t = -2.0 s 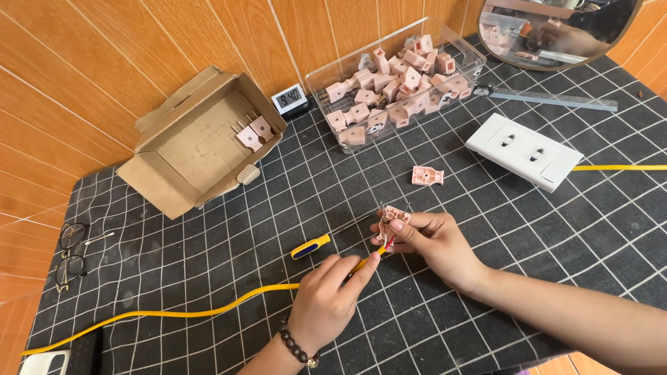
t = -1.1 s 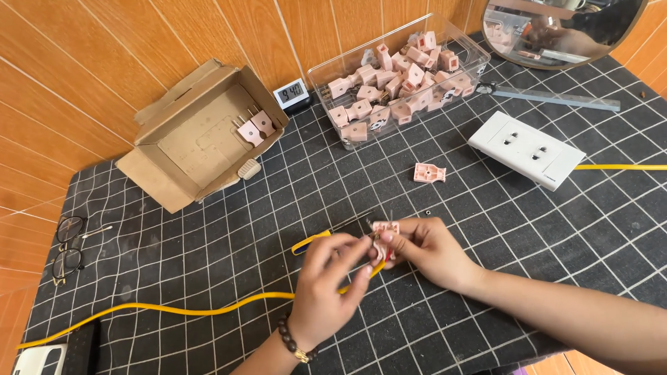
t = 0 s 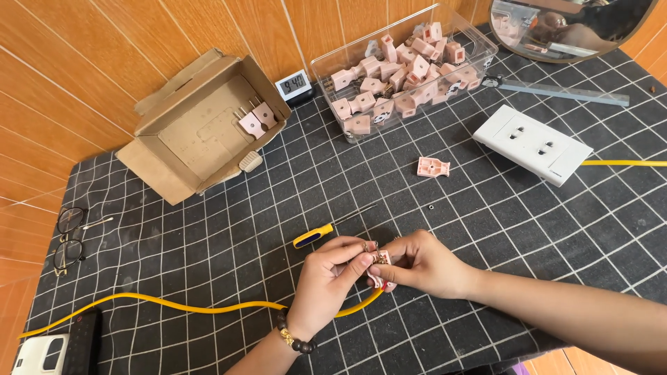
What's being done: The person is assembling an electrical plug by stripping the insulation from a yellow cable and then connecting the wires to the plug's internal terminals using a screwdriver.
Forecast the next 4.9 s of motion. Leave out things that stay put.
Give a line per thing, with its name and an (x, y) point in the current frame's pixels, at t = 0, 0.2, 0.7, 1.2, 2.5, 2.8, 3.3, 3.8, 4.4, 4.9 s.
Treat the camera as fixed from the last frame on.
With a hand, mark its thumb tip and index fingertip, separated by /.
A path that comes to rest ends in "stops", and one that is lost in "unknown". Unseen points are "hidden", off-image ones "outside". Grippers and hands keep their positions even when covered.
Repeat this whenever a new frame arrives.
pink plug body with prongs: (379, 267) (380, 263) (379, 262) (380, 262) (385, 256) (388, 253) (390, 245) (383, 283) hidden hidden
pink plug cover: (432, 167) (432, 167) (391, 189) (347, 213) (376, 256) (379, 254) (384, 243) (379, 281) hidden hidden
yellow cable: (208, 310) (209, 309) (156, 303) (204, 311) stops
left hand: (369, 258)/(377, 248) (368, 254)/(377, 244) (437, 185)/(447, 169) (351, 220)/(355, 211) (388, 278)/(379, 248) (387, 277)/(382, 250) (386, 274)/(386, 249) (356, 246)/(361, 237) (377, 262)/(378, 257) (375, 261)/(375, 262)
right hand: (371, 273)/(369, 283) (372, 268)/(370, 277) (370, 267)/(372, 272) (371, 267)/(371, 273) (379, 257)/(378, 267) (383, 262)/(375, 257) (382, 270)/(371, 254) (377, 302)/(369, 284) outside/(367, 369) (387, 373)/(364, 357)

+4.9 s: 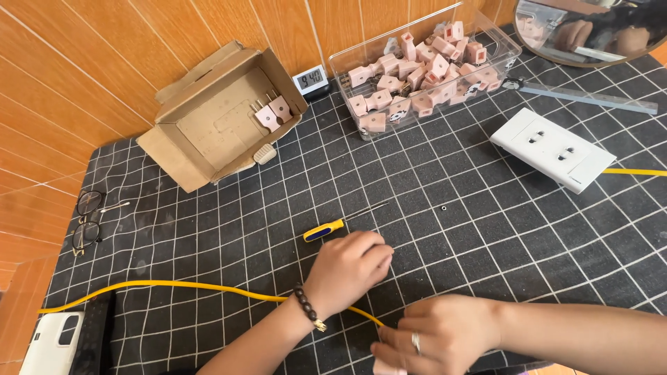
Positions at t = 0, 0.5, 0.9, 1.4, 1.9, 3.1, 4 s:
pink plug body with prongs: hidden (393, 243) (390, 243) (387, 242) (379, 244) (390, 256) (390, 244)
pink plug cover: hidden (391, 241) (388, 241) (385, 241) (376, 243) (389, 255) (390, 244)
left hand: (388, 254)/(388, 256) (387, 250)/(387, 245) (387, 248)/(389, 246) (383, 252)/(375, 213) (376, 249)/(381, 228) (389, 263)/(395, 241) (386, 255)/(391, 230)
right hand: (397, 363)/(374, 347) (385, 260)/(371, 243) (389, 256)/(372, 242) (390, 260)/(375, 234) (425, 233)/(413, 206) (399, 248)/(394, 249) (395, 266)/(386, 249)

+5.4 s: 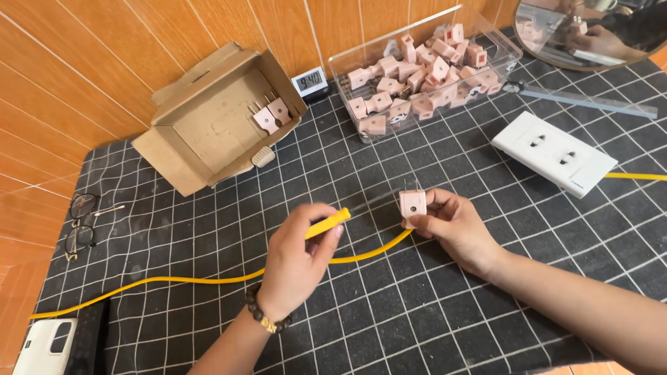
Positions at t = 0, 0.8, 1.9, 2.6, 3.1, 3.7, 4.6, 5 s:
pink plug body with prongs: (413, 205) (410, 207) (403, 208) (401, 210) (401, 210) (398, 213) (406, 206) (411, 199)
pink plug cover: (413, 205) (407, 208) (400, 209) (398, 211) (397, 211) (395, 214) (403, 207) (408, 200)
yellow and blue screwdriver: (336, 219) (350, 251) (358, 249) (360, 247) (359, 241) (347, 261) (343, 234) (353, 248)
left hand: (340, 231)/(336, 214) (359, 252)/(349, 243) (359, 257)/(375, 238) (373, 266)/(361, 229) (361, 258)/(359, 238) (378, 264)/(374, 265) (344, 240)/(352, 228) (367, 259)/(367, 234)
right hand: (411, 219)/(408, 207) (407, 221)/(409, 212) (401, 223)/(404, 216) (400, 225)/(402, 217) (399, 224)/(400, 218) (397, 228)/(397, 221) (404, 221)/(405, 212) (409, 217)/(410, 205)

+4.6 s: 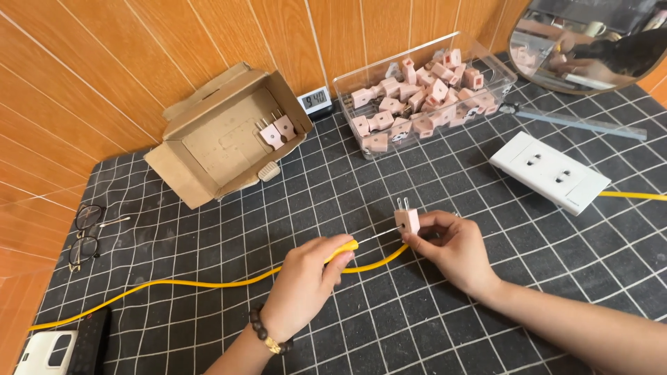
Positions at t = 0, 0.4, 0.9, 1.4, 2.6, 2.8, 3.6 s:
pink plug body with prongs: (407, 222) (412, 215) (418, 207) (417, 213) (417, 220) (421, 219) (397, 281)
pink plug cover: (404, 223) (409, 216) (418, 208) (415, 214) (414, 220) (418, 219) (400, 283)
yellow cable: (224, 284) (226, 283) (225, 284) (224, 282) (232, 291) (233, 289) (206, 294)
yellow and blue screwdriver: (346, 248) (356, 262) (349, 258) (353, 261) (317, 230) stops
left hand: (347, 254)/(354, 242) (369, 273)/(370, 249) (357, 256)/(366, 267) (359, 258)/(369, 269) (378, 278)/(386, 263) (426, 358)/(438, 340) (391, 295)/(395, 263)
right hand: (405, 236)/(406, 227) (410, 232)/(411, 221) (418, 224)/(411, 207) (415, 233)/(421, 223) (427, 220)/(406, 210) (429, 222)/(409, 193) (403, 277)/(397, 281)

